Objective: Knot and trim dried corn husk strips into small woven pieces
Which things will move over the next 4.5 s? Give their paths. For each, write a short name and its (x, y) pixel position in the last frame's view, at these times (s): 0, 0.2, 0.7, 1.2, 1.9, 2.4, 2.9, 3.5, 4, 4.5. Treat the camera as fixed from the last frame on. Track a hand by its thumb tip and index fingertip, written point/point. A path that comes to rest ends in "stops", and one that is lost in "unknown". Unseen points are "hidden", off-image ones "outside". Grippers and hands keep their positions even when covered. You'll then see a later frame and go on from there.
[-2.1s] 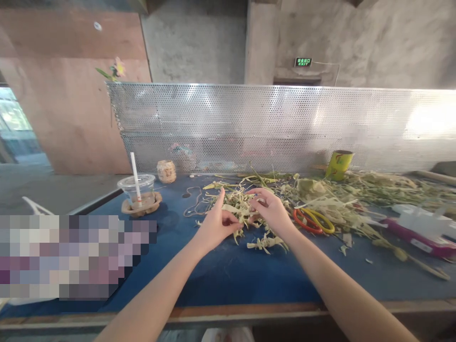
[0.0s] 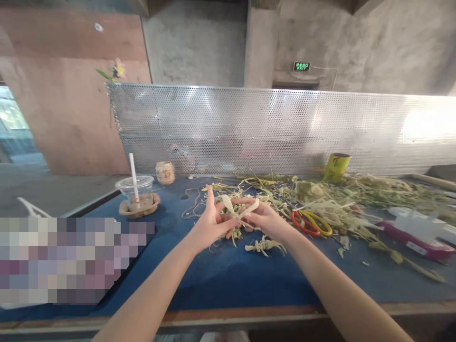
left hand: (241, 219)/(206, 184) (239, 218)/(203, 183) (242, 222)/(220, 191) (235, 208)/(208, 183) (234, 207)/(207, 186) (241, 214)/(218, 186) (242, 217)/(225, 190) (238, 210)/(217, 186) (235, 209)/(208, 181) (238, 223)/(215, 189)
right hand: (243, 213)/(234, 207) (237, 224)/(228, 217) (239, 211)/(242, 212) (234, 216)/(233, 221) (237, 208)/(228, 210) (239, 207)/(235, 214) (242, 203)/(240, 209) (240, 222)/(256, 230) (233, 220)/(232, 223) (233, 220)/(237, 221)

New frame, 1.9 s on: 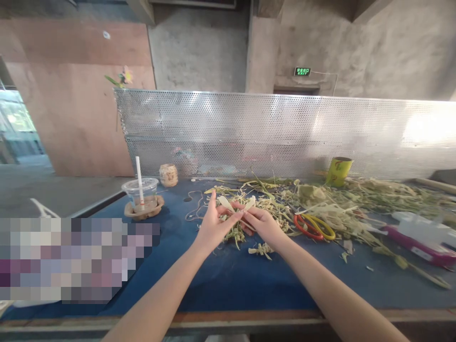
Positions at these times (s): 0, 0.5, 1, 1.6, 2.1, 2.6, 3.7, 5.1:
left hand: (238, 210)/(211, 188) (245, 216)/(222, 189) (246, 219)/(229, 192) (242, 213)/(221, 189) (239, 211)/(213, 184) (242, 226)/(219, 192) (245, 222)/(217, 193) (235, 210)/(210, 190)
right hand: (241, 211)/(232, 212) (243, 210)/(238, 217) (246, 206)/(244, 212) (244, 225)/(259, 233) (237, 223)/(236, 225) (237, 223)/(241, 223) (240, 217)/(241, 206) (241, 214)/(243, 211)

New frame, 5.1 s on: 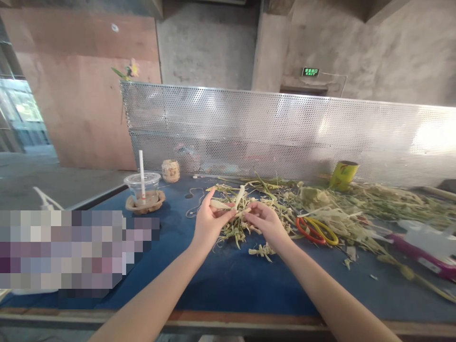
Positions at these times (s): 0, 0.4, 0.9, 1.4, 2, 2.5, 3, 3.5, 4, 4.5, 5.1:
pale dried corn husk strip: (235, 207) (233, 210) (237, 209) (235, 212) (239, 214) (242, 216) (237, 217) (235, 215) (238, 211) (238, 211) (242, 208)
left hand: (237, 209)/(213, 188) (235, 209)/(214, 193) (240, 213)/(220, 187) (236, 214)/(219, 199) (243, 219)/(219, 193) (246, 220)/(224, 194) (247, 221)/(211, 195) (245, 219)/(212, 192) (244, 217)/(210, 192) (243, 216)/(212, 197) (242, 216)/(214, 197)
right hand: (243, 214)/(245, 211) (244, 219)/(238, 221) (244, 209)/(250, 217) (244, 217)/(237, 210) (243, 217)/(251, 226) (245, 214)/(250, 218) (246, 221)/(245, 223) (245, 217)/(241, 217) (247, 213)/(244, 212) stops

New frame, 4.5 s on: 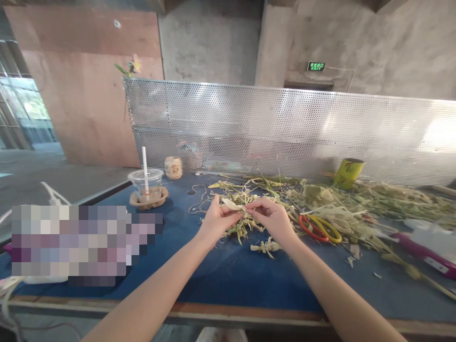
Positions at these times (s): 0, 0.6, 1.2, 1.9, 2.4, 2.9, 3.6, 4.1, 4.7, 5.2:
pale dried corn husk strip: (240, 208) (245, 204) (248, 207) (243, 209) (242, 208) (246, 207) (247, 208) (248, 209) (249, 210) (248, 205)
left hand: (246, 212)/(214, 194) (244, 213)/(216, 193) (246, 207)/(220, 186) (243, 209)/(215, 185) (243, 207)/(211, 185) (247, 214)/(220, 179) (244, 209)/(212, 178) (245, 211)/(209, 176) (246, 210)/(211, 172) (240, 205)/(209, 172)
right hand: (247, 211)/(246, 210) (248, 211)/(249, 210) (248, 212)/(251, 198) (249, 213)/(242, 209) (249, 215)/(248, 216) (253, 210)/(254, 211) (253, 210)/(256, 212) (250, 212)/(257, 212) (246, 216)/(250, 210) (257, 203)/(260, 201)

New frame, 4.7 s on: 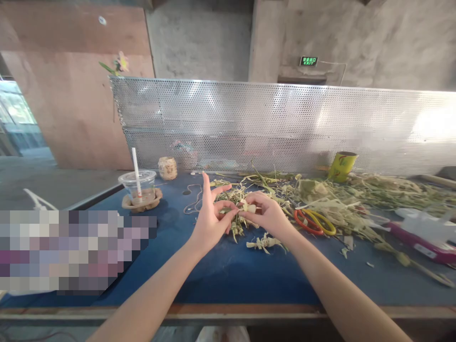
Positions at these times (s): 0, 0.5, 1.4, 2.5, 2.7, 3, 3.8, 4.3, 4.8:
left hand: (239, 208)/(203, 171) (234, 203)/(201, 171) (244, 212)/(218, 185) (242, 215)/(211, 181) (242, 213)/(211, 180) (242, 212)/(213, 178) (246, 212)/(213, 180) (241, 208)/(210, 183) (239, 206)/(209, 178)
right hand: (240, 214)/(244, 208) (250, 201)/(254, 198) (245, 205)/(246, 205) (246, 203)/(236, 200) (244, 203)/(231, 198) (245, 205)/(237, 200) (251, 197)/(245, 202) (247, 212)/(253, 225) (238, 214)/(235, 207)

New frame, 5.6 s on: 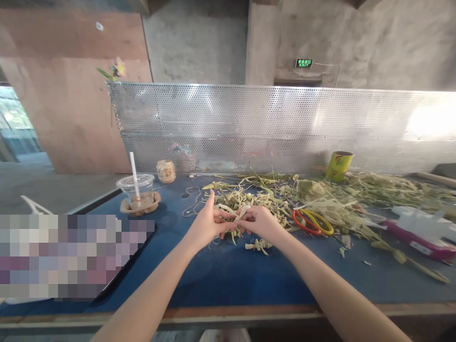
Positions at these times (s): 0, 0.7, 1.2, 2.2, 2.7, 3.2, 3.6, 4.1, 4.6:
pale dried corn husk strip: (237, 216) (239, 210) (234, 210) (222, 202) (221, 199) (228, 200) (236, 212) (238, 216) (239, 215)
left hand: (239, 223)/(213, 188) (240, 223)/(213, 193) (238, 213)/(212, 184) (228, 204)/(200, 188) (224, 201)/(198, 183) (231, 203)/(204, 182) (240, 215)/(218, 185) (238, 210)/(223, 192) (245, 218)/(247, 212)
right hand: (236, 222)/(238, 224) (240, 208)/(237, 208) (239, 213)/(236, 198) (243, 218)/(231, 204) unknown

